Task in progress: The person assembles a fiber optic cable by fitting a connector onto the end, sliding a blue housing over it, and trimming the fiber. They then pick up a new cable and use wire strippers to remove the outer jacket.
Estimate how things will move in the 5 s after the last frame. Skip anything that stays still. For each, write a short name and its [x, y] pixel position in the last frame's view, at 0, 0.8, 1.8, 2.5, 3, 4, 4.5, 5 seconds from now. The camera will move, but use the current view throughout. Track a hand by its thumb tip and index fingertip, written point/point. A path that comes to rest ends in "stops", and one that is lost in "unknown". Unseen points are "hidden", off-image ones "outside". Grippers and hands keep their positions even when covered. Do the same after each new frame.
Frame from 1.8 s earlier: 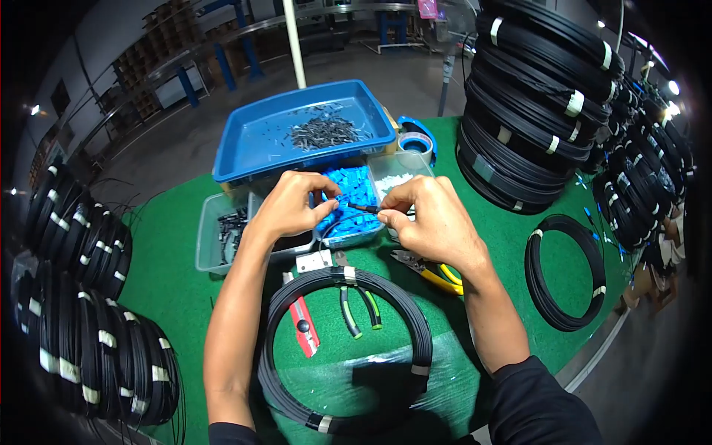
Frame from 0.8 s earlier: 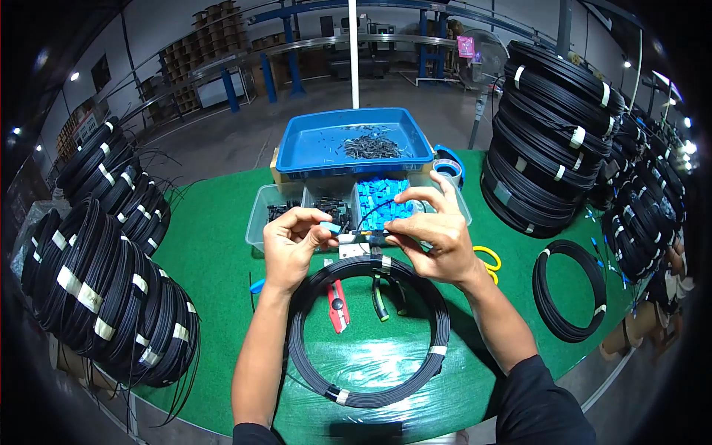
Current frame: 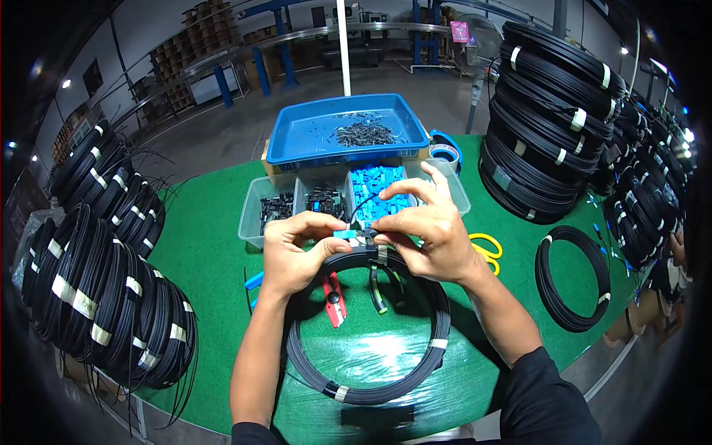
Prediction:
coiled black fiber optic cable: [367, 326] [365, 326] [389, 315] [402, 287] [407, 281] [388, 314] [365, 337] [363, 332]
blue connector housing: [345, 235] [348, 242] [444, 186] [464, 169] [463, 167] [415, 192] [374, 217] [365, 233]
small white dust cap: hidden hidden hidden hidden hidden hidden [318, 219] [337, 230]
left hand: [349, 244]/[339, 224] [350, 246]/[343, 221] [391, 193]/[397, 172] [421, 201]/[425, 206] [420, 189]/[430, 192] [386, 187]/[412, 175] [316, 232]/[310, 213] [331, 234]/[319, 204]
right hand: [383, 239]/[379, 230] [381, 239]/[377, 229] [460, 204]/[455, 198] [473, 186]/[469, 184] [472, 184]/[467, 182] [438, 207]/[436, 195] [402, 225]/[400, 213] [391, 240]/[390, 228]

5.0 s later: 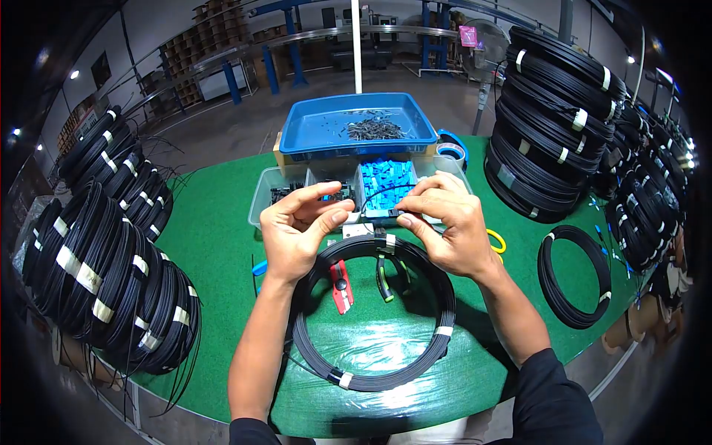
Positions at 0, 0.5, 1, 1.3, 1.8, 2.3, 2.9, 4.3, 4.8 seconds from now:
blue connector housing: [377, 214] [375, 216] [374, 221] [373, 218] [370, 239] [363, 230] [349, 233] [238, 229] [321, 241]
small white dust cap: [350, 210] [362, 216] [365, 221] [363, 220] [363, 243] [354, 234] hidden hidden hidden
left hand: [345, 213]/[335, 185] [356, 218]/[343, 185] [355, 219]/[350, 192] [361, 222]/[344, 179] [355, 237]/[348, 185] [367, 246]/[361, 186] [363, 240]/[354, 180] [240, 227]/[232, 220] [230, 252]/[221, 240]
right hand: [403, 221]/[401, 209] [401, 224]/[401, 213] [410, 229]/[405, 219] [407, 225]/[404, 215] [401, 237]/[398, 227] [403, 231]/[399, 221] [413, 216]/[411, 207] [330, 359]/[326, 323] [331, 382]/[308, 355]

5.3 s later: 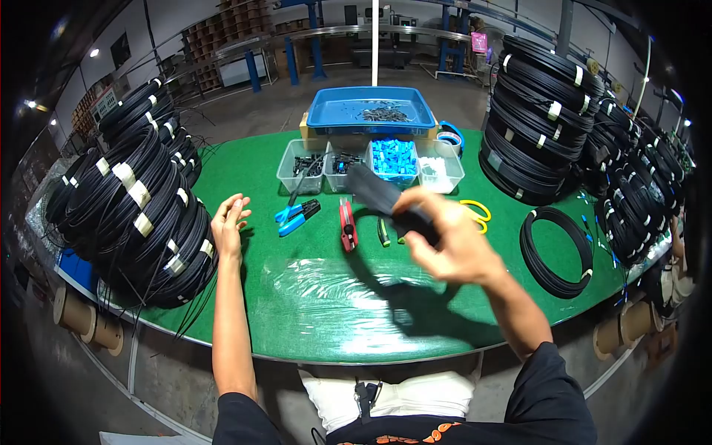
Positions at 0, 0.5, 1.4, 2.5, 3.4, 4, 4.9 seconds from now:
coiled black fiber optic cable: [395, 209] [446, 215] [379, 260] [379, 261] [369, 238] [363, 233] [367, 236]
left hand: [238, 200]/[241, 195] [365, 218]/[359, 175] [332, 288]/[298, 249] [332, 292]/[307, 273] [290, 177]/[299, 180] [289, 169]/[297, 170] [300, 169]/[306, 166]
right hand: [413, 241]/[401, 211] [520, 168]/[506, 153] [422, 179]/[422, 180] [386, 171]/[387, 170] [339, 118]/[337, 114] [338, 141]/[333, 141] [340, 138]/[336, 138]

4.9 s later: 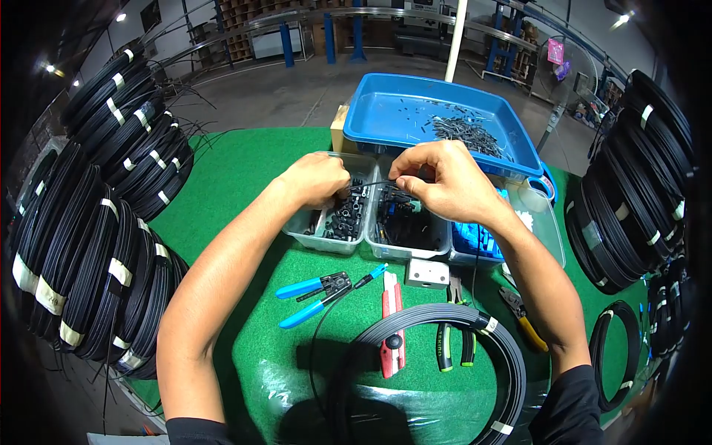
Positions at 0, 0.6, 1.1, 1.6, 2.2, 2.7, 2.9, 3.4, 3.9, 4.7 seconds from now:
coiled black fiber optic cable: [428, 389] [428, 390] [433, 402] [438, 420] [423, 393] [420, 388] [423, 393] [433, 412] [450, 431] [455, 444]
small black connector boot: hidden hidden hidden hidden hidden hidden hidden [376, 198] [464, 301] [470, 308]
left hand: [325, 202]/[335, 197] [323, 205]/[336, 196] [348, 196]/[336, 164] [345, 236]/[350, 216] [316, 200]/[333, 198] [329, 211]/[336, 201] [327, 206]/[336, 199] [372, 203]/[370, 172] [451, 304]/[451, 250] [456, 313]/[451, 260]
right hand: [408, 181]/[398, 177] [407, 185]/[399, 181] [450, 193]/[447, 183] [488, 265]/[489, 255] [395, 180]/[395, 174] [386, 185]/[385, 178] [392, 182]/[390, 175] [492, 231]/[493, 221] [562, 288]/[561, 279] [556, 312]/[557, 303]

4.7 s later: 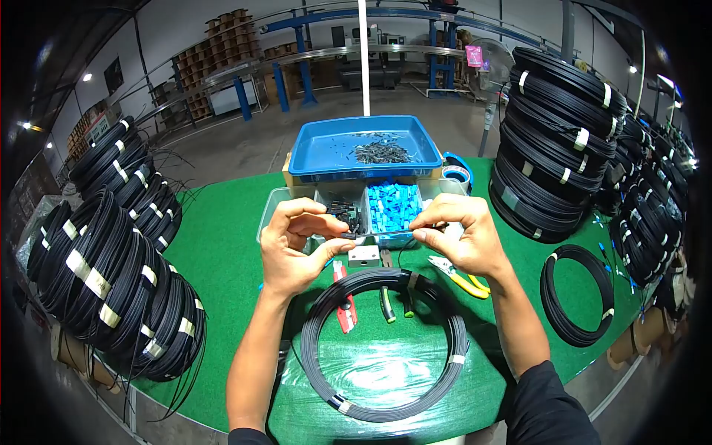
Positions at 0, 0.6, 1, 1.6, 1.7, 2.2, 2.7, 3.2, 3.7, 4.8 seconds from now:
coiled black fiber optic cable: [384, 345] [384, 345] [386, 343] [385, 345] [385, 345] [385, 343] [376, 342] [352, 345] [315, 335] [397, 347]
small black connector boot: [348, 236] [358, 239] [377, 245] [382, 245] [382, 239] hidden hidden hidden hidden hidden
blue-handled wire stripper: [279, 285] [279, 285] [279, 285] [279, 285] [279, 285] [279, 285] [279, 285] [279, 285] [273, 289] [446, 166]
left hand: [348, 245]/[322, 208] [363, 251]/[334, 208] [366, 251]/[339, 219] [375, 252]/[370, 247] [366, 251]/[363, 246] [294, 208]/[308, 220] [419, 320]/[412, 330] [384, 343]/[380, 342] [316, 307]/[322, 312] [372, 242]/[376, 246]
right hand: [418, 234]/[415, 227] [405, 244]/[402, 235] [392, 259]/[387, 241] [388, 246]/[387, 233] [391, 240]/[389, 228] [418, 234]/[417, 228] [417, 211]/[415, 201] [312, 276]/[301, 259] [285, 302]/[257, 282] [464, 146]/[460, 167]

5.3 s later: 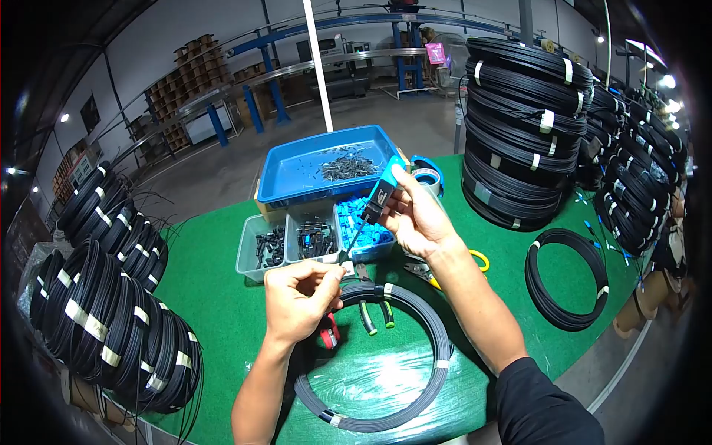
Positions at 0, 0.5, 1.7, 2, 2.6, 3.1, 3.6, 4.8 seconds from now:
blue-handled wire stripper: [384, 189] [385, 189] [412, 217] [411, 220] [418, 218] [419, 219] [420, 220] [431, 233]
left hand: [340, 269]/[343, 272] [339, 269]/[341, 276] [371, 291]/[374, 281] [374, 293]/[374, 279] unknown
right hand: [397, 166]/[383, 179] [399, 167]/[386, 175] [477, 171]/[413, 142] [475, 176]/[410, 145] [481, 171]/[419, 142] [483, 174]/[422, 145] [483, 177]/[417, 144] [468, 162]/[423, 174]

